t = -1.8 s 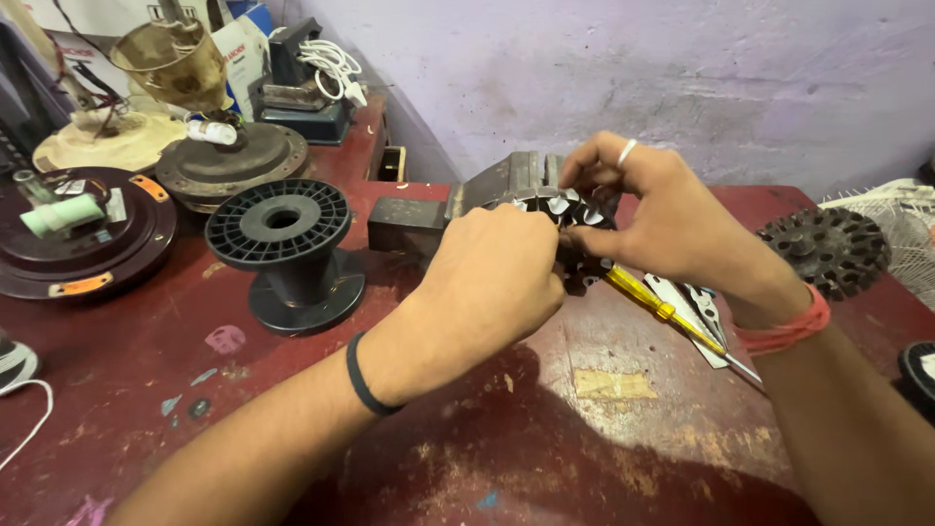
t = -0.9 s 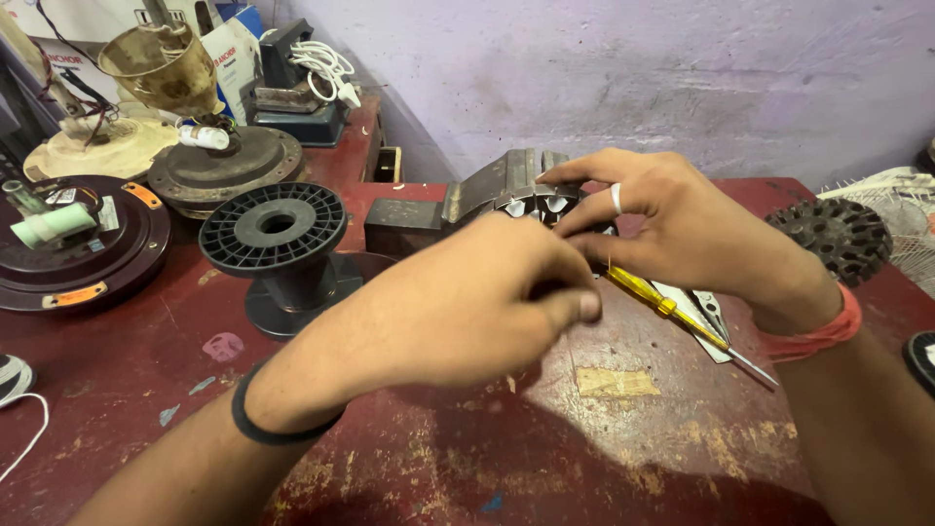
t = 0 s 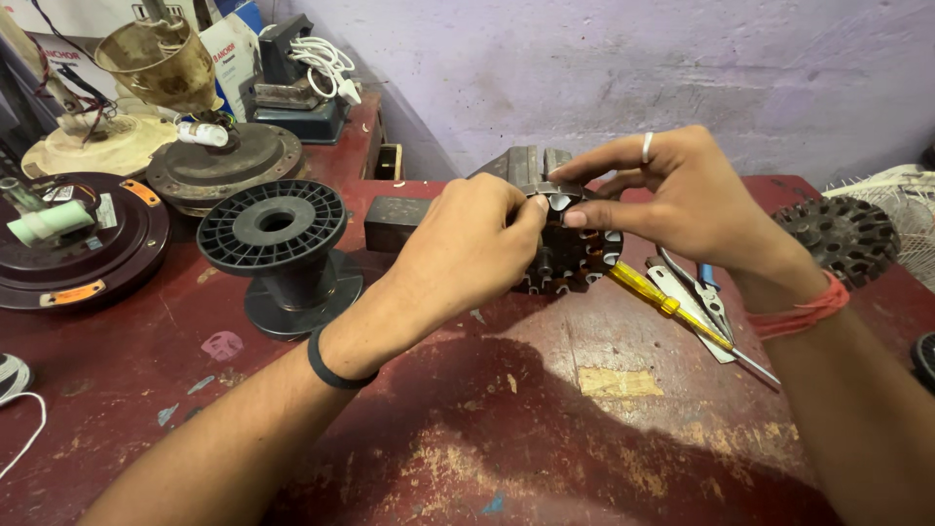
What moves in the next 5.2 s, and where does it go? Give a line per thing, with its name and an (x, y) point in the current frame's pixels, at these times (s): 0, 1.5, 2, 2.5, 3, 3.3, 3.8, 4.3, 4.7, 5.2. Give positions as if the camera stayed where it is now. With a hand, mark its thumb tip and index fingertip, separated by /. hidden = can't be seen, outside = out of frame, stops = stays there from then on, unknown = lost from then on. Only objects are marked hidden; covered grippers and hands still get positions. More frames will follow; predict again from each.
thin copper wire: (551, 213) (549, 250) (551, 250) (560, 274) (584, 312) (561, 231) (564, 209) (555, 219) (550, 223) (550, 238)
left hand: (540, 201)/(515, 242) (520, 284)/(523, 306) (525, 289)/(526, 308) (534, 370)/(519, 383) (579, 372)/(559, 382) (556, 232)/(513, 281) (549, 213)/(515, 256) (543, 215)/(510, 249) (540, 218)/(512, 254) (554, 244)/(530, 265)
right hand: (575, 218)/(563, 175) (554, 237)/(546, 177) (557, 239)/(555, 177) (558, 237)/(565, 190) (561, 265)/(550, 248) (583, 220)/(581, 204) (583, 203)/(572, 178) (574, 223)/(559, 182) (566, 224)/(550, 188) (559, 238)/(544, 196)

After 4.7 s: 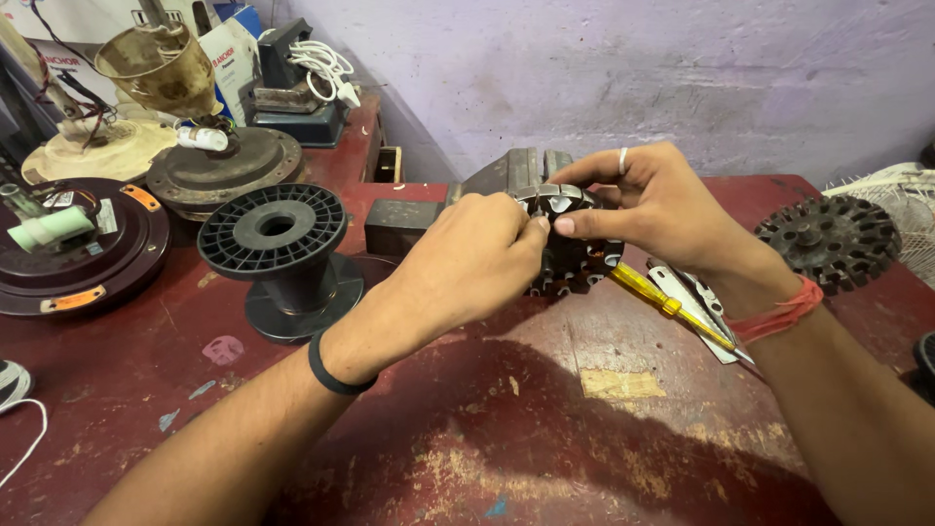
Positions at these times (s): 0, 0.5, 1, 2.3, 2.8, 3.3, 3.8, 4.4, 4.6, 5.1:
black plastic spool: (286, 263) (286, 263) (286, 263) (286, 263) (301, 262) (228, 127) (226, 157) (273, 239) (274, 239) (289, 249)
thin copper wire: (551, 224) (551, 238) (553, 263) (572, 329) (560, 260) (578, 279) (588, 255) (581, 339) (578, 336) (352, 363)
left hand: (541, 218)/(513, 254) (555, 244)/(531, 265) (562, 310)/(514, 331) (438, 276)/(425, 204) (338, 207)/(312, 200) (135, 28)/(155, 28) (154, 117)/(189, 65) (288, 203)/(281, 195) (296, 205)/(278, 206) (445, 201)/(387, 239)
right hand: (567, 225)/(550, 188) (560, 238)/(544, 197) (557, 240)/(546, 199) (556, 291)/(544, 271) (540, 398)/(523, 378) (611, 390)/(561, 371) (653, 422)/(620, 424) outside outside outside

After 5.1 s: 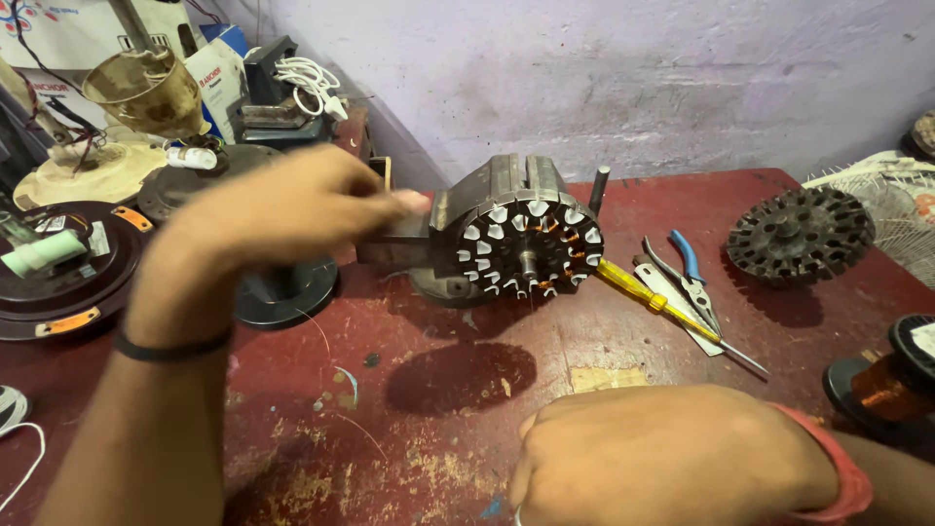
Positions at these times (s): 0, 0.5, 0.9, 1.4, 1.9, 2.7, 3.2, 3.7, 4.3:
thin copper wire: (333, 365) (536, 329) (557, 330) (517, 303) (521, 312) (527, 325) (559, 342) (530, 314) (536, 247)
left hand: (422, 206)/(369, 245) (510, 264)/(518, 273) (512, 331)/(547, 330) (511, 236)/(462, 298) (498, 397)/(514, 400) (510, 273)/(512, 275) (509, 420)/(504, 423) (509, 289)/(501, 303) (509, 276)/(492, 278)
right hand: outside outside (548, 274)/(526, 255) (522, 482)/(498, 469) (525, 291)/(498, 270) (557, 487)/(545, 469) (559, 329)/(522, 330) (596, 514)/(596, 507) (560, 258)/(547, 234)

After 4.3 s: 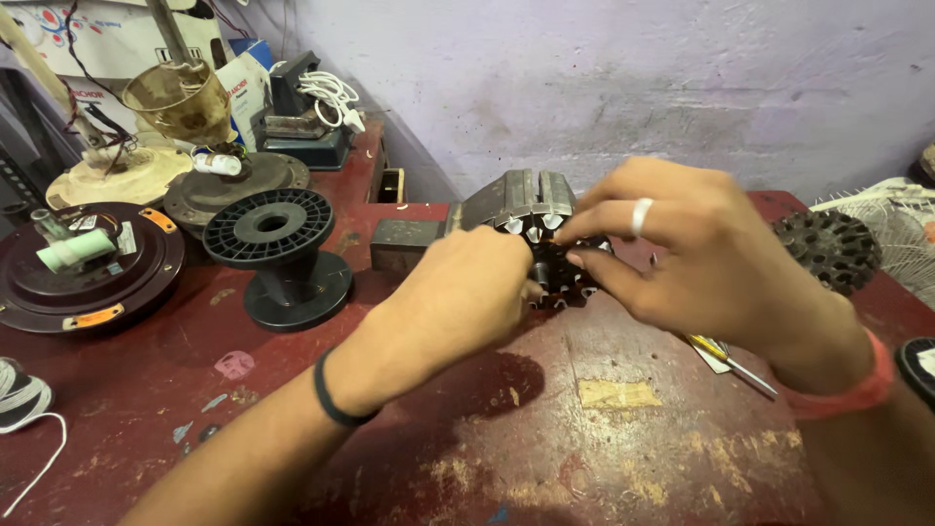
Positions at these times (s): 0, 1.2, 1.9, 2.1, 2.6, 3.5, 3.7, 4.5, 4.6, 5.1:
thin copper wire: (549, 260) (555, 238) (546, 237) (548, 240) (549, 258) (563, 317) (570, 359) (566, 335) (572, 363) (555, 317)
left hand: (522, 287)/(505, 289) (542, 234)/(519, 266) (532, 234)/(506, 268) (528, 233)/(501, 269) (531, 269)/(514, 294) (544, 420)/(534, 417) outside/(556, 525) (512, 389)/(501, 395) (530, 471)/(512, 465) (550, 295)/(520, 314)
right hand: (574, 271)/(562, 248) (568, 243)/(559, 200) (568, 238)/(553, 207) (569, 245)/(550, 212) (562, 253)/(540, 217) (558, 249)/(556, 199) (560, 306)/(540, 274) (576, 326)/(539, 294) (568, 307)/(539, 283) outside

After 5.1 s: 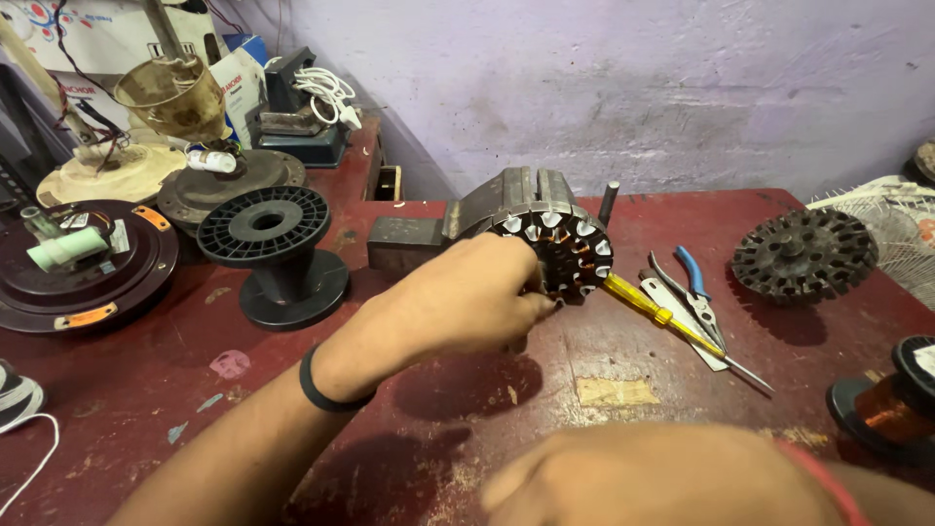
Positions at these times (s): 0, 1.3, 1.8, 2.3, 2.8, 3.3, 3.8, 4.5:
thin copper wire: (552, 314) (546, 211) (547, 232) (549, 235) (550, 239) (552, 252) (549, 260) (547, 269)
left hand: (547, 293)/(517, 312) (537, 208)/(508, 252) (534, 226)/(509, 260) (535, 238)/(501, 270) (543, 238)/(506, 265) (541, 254)/(516, 274) (553, 280)/(522, 303) (554, 313)/(516, 330)
right hand: outside (568, 255)/(553, 202) (562, 252)/(543, 196) (563, 231)/(539, 204) (563, 247)/(536, 207) (563, 258)/(534, 224) (554, 250)/(535, 227) (547, 255)/(536, 219)

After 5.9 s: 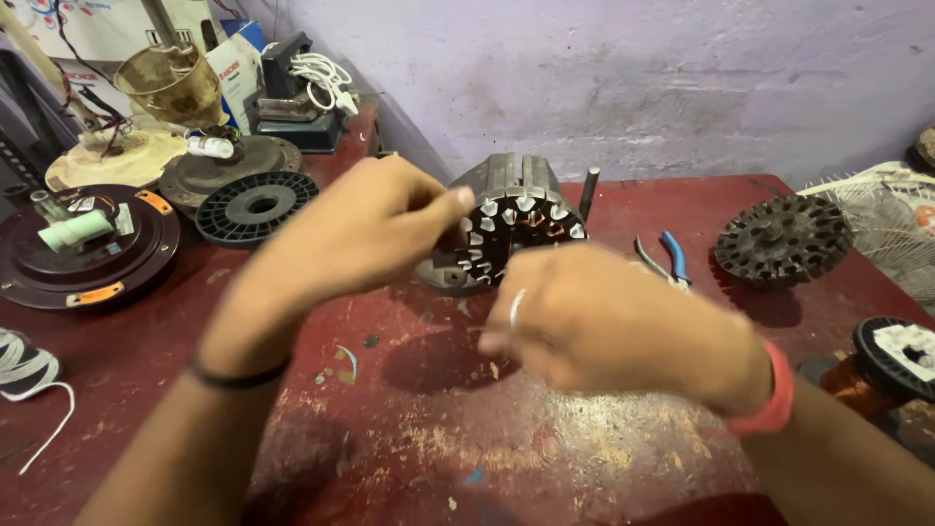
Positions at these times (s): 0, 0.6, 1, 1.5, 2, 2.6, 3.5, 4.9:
thin copper wire: (497, 256) (549, 307) (539, 264) (539, 215) (544, 204) (534, 202) (523, 249) (525, 255)
left hand: (477, 216)/(436, 268) (528, 325)/(550, 313) (522, 298)/(529, 280) (510, 278)/(525, 207) (506, 281)/(524, 211) (499, 252)/(508, 234) (513, 286)/(526, 278) (464, 283)/(490, 293)
right hand: (505, 353)/(496, 347) (550, 258)/(531, 226) (550, 235)/(546, 234) (554, 206)/(556, 201) (559, 186)/(557, 186) (557, 178)/(552, 166) (541, 223)/(525, 189) (535, 359)/(530, 353)

